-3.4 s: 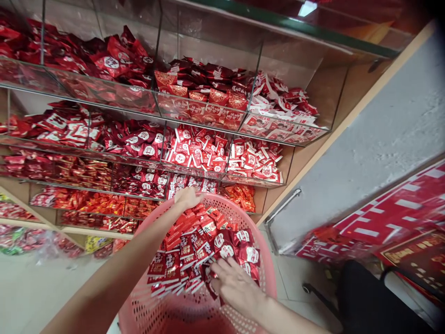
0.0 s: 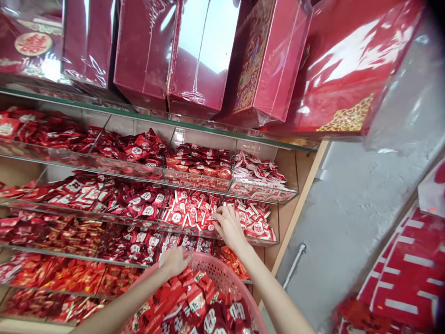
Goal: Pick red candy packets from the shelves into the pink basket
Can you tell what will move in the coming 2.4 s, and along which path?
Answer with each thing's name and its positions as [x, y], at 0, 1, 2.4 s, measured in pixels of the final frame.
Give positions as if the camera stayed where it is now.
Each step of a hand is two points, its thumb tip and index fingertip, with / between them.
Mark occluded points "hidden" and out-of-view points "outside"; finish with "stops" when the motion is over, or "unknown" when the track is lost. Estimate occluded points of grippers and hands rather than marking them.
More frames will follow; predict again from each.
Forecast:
pink plastic basket: [195, 313] hidden outside
red candy packet with white edges: [209, 223] [217, 220] outside
right hand: [215, 222]/[213, 217] [225, 218]/[222, 220] outside

